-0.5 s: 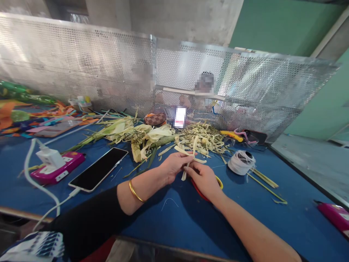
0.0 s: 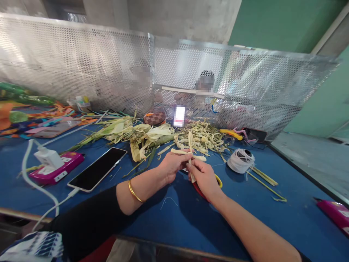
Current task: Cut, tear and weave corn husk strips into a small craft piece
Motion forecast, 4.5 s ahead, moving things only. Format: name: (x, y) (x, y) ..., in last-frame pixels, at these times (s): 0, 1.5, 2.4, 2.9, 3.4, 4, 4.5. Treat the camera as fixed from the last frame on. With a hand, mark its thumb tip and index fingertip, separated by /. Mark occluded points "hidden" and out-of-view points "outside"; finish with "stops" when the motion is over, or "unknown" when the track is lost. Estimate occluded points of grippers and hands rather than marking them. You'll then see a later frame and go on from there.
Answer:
woven corn husk strips: (190, 158) (191, 153) (189, 158) (190, 157) (191, 156) (192, 161) (193, 166)
left hand: (195, 155)/(193, 153) (193, 153)/(193, 153) (196, 160)/(193, 162) (194, 155)/(191, 158) (196, 157)/(193, 157) (197, 161)/(194, 165) (197, 165)/(195, 172)
right hand: (185, 164)/(189, 174) (201, 155)/(198, 153) (195, 162)/(198, 169) (195, 161)/(193, 159) (198, 158)/(195, 158) (197, 156)/(199, 162) (200, 156)/(200, 153)

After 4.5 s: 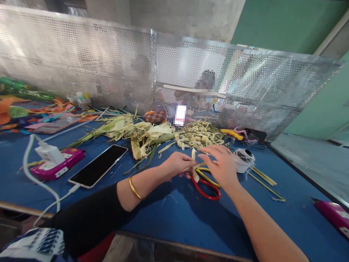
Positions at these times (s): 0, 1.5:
woven corn husk strips: (194, 164) (193, 144)
left hand: (198, 163)/(196, 171) (196, 142)/(195, 146)
right hand: (201, 155)/(201, 152) (211, 144)/(207, 140)

